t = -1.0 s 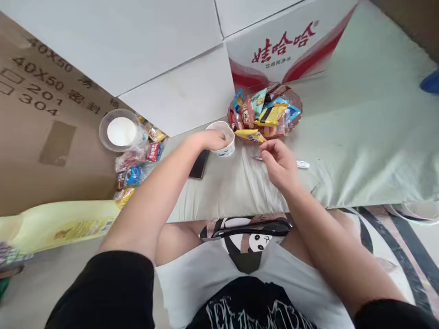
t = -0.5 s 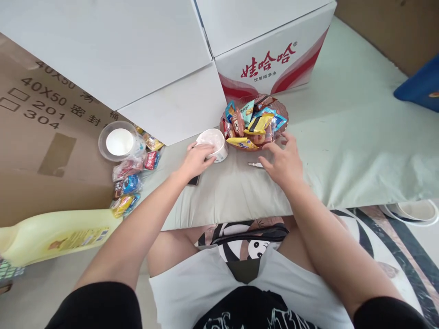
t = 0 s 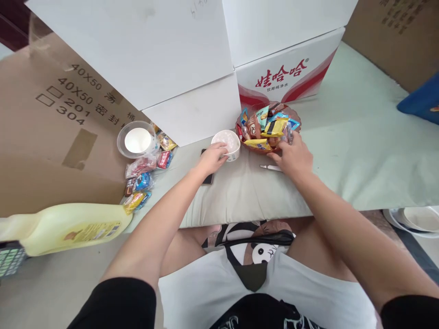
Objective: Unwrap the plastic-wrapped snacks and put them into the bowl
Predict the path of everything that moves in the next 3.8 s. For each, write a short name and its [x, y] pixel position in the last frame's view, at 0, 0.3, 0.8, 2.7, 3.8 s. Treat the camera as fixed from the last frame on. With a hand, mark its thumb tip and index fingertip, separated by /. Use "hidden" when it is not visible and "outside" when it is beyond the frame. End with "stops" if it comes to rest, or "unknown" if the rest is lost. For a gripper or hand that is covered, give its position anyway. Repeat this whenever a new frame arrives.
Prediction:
white paper bowl with blue pattern: [226, 145] [258, 129] [349, 75] hidden hidden
brown glass bowl full of snacks: [268, 128] [315, 124] [398, 105] hidden [312, 76]
white paper bowl with blue pattern: [138, 141] [138, 141] [138, 141] [138, 141] [256, 127]
clear plastic bowl: [136, 141] [136, 141] [136, 141] [136, 141] [238, 129]
left hand: [225, 157]/[228, 157] [255, 142]/[257, 143] [334, 86]/[344, 82] [205, 167]/[211, 166] [208, 180]/[204, 190]
right hand: [269, 154]/[274, 149] [318, 153]/[325, 152] [389, 149]/[393, 156] [249, 165]/[249, 164] [246, 146]/[254, 148]

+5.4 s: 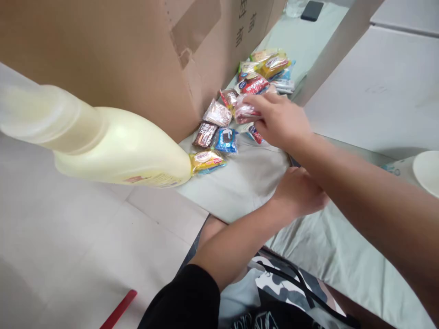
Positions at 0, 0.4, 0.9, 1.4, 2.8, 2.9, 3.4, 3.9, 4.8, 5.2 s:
white utility knife: [437, 261] [437, 261] [437, 261] [437, 261] outside outside outside stops
red and brown snack packets: [250, 110] [364, 185] [401, 218] [419, 232] [407, 218] [405, 229] [383, 223] [412, 231] [389, 230] [387, 232]
clear plastic wrap: [250, 110] [368, 183] [414, 232] [434, 242] outside outside [417, 237] [424, 241] [421, 245] [425, 248]
left hand: [329, 188]/[336, 187] [381, 188]/[367, 175] [399, 212]/[362, 179] [404, 251]/[386, 229] [402, 204]/[353, 194] [392, 202]/[355, 196] [363, 206]/[352, 197] [347, 187]/[338, 174] [377, 204]/[353, 213] [393, 207]/[357, 210]
right hand: [258, 117]/[243, 101] [352, 208]/[362, 180] [377, 244]/[378, 228] [410, 233]/[405, 233] [418, 241]/[408, 234] [433, 244]/[429, 229] [410, 250]/[397, 250] outside [392, 259]/[378, 251] [394, 272]/[368, 259]

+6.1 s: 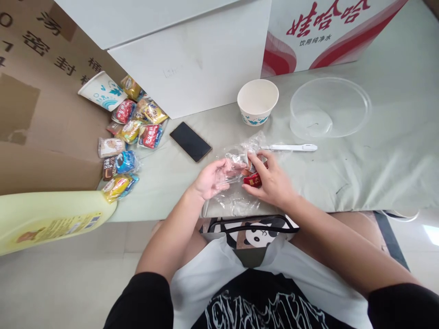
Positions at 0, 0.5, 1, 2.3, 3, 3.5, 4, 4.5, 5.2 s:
red and brown snack packets: [252, 171] [268, 155] hidden [321, 106] stops
clear plastic wrap: [233, 178] [238, 175] [243, 171] [236, 170] [242, 171] [241, 178] [243, 200] [244, 158] [242, 167]
left hand: [230, 160]/[222, 173] [205, 145]/[201, 161] [213, 151]/[205, 165] [190, 141]/[187, 144] [199, 164]/[194, 156] [182, 153]/[180, 160] [209, 149]/[218, 153] [238, 167]/[241, 160] [233, 164]/[226, 148]
right hand: [244, 182]/[245, 155] [266, 159]/[264, 146] unknown

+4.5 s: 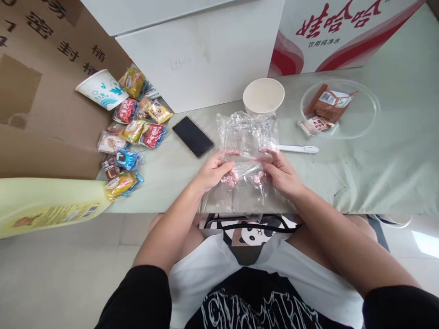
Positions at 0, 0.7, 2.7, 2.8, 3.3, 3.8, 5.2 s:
clear plastic wrap: [246, 155] [243, 165] [263, 112] [266, 110] stops
yellow and blue snack packets: [123, 186] [123, 186] hidden hidden hidden [147, 188] [232, 166]
clear plastic wrap: [123, 186] [123, 186] hidden hidden hidden [147, 188] [232, 166]
left hand: [239, 164]/[243, 157] [236, 160]/[229, 145] [272, 108]/[277, 104] [242, 91]/[247, 92] [142, 180]/[117, 162] [140, 174]/[141, 169] [235, 175]/[225, 153]
right hand: [256, 163]/[254, 154] [253, 167]/[258, 155] [292, 135]/[288, 143] [286, 141]/[284, 147] [261, 168]/[264, 170] [263, 169]/[263, 168] [288, 154]/[284, 148]

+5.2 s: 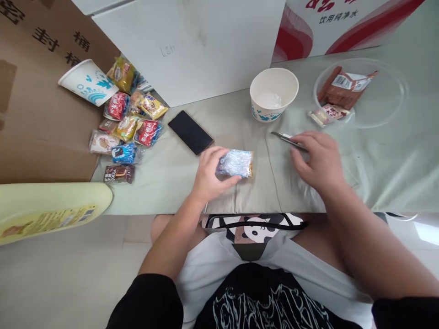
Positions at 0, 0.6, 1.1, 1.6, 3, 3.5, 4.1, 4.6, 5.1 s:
white utility knife: [294, 143] [305, 142] stops
yellow and blue snack packets: [236, 164] [236, 165] [244, 169] [241, 171] [245, 171] [279, 148] [364, 102] stops
clear plastic wrap: [236, 164] [237, 165] [246, 169] [241, 171] [232, 181] [255, 183] [281, 185] [243, 182] [241, 164]
left hand: [239, 173]/[228, 149] [228, 159]/[225, 165] [238, 167]/[237, 167] [248, 176]/[240, 166] [213, 157]/[209, 167] unknown
right hand: [297, 149]/[292, 142] [250, 179]/[246, 163] [255, 176]/[246, 156] [256, 175]/[250, 176] [257, 179]/[253, 172] [311, 143]/[277, 145] [393, 130]/outside [273, 164]/[271, 167] [277, 149]/[282, 161]

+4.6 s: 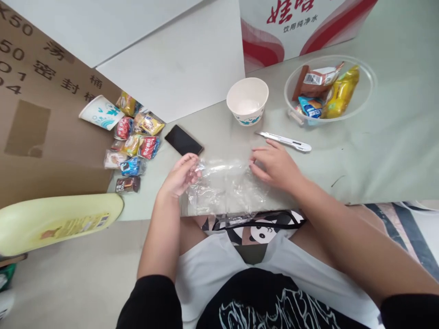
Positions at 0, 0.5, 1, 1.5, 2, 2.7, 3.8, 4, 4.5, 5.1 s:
clear plastic wrap: [225, 185] [220, 169] [218, 162] [226, 167] [218, 169] [214, 168] [231, 155] [226, 162] [225, 174] [234, 202]
left hand: [198, 158]/[195, 161] [194, 169]/[190, 159] [186, 168]/[183, 157] [191, 176]/[192, 161] [177, 162]/[169, 147] [182, 166]/[178, 150] [189, 166]/[186, 151] [188, 169]/[186, 162] [192, 176]/[189, 168] [172, 173]/[170, 186]
right hand: [252, 165]/[251, 168] [248, 152]/[257, 162] [274, 133]/[272, 129] [243, 156]/[246, 134] [241, 166]/[245, 148] [246, 155]/[247, 142] [269, 143]/[265, 139] [273, 152]/[268, 145] [276, 151]/[276, 154] [284, 183]/[266, 184]

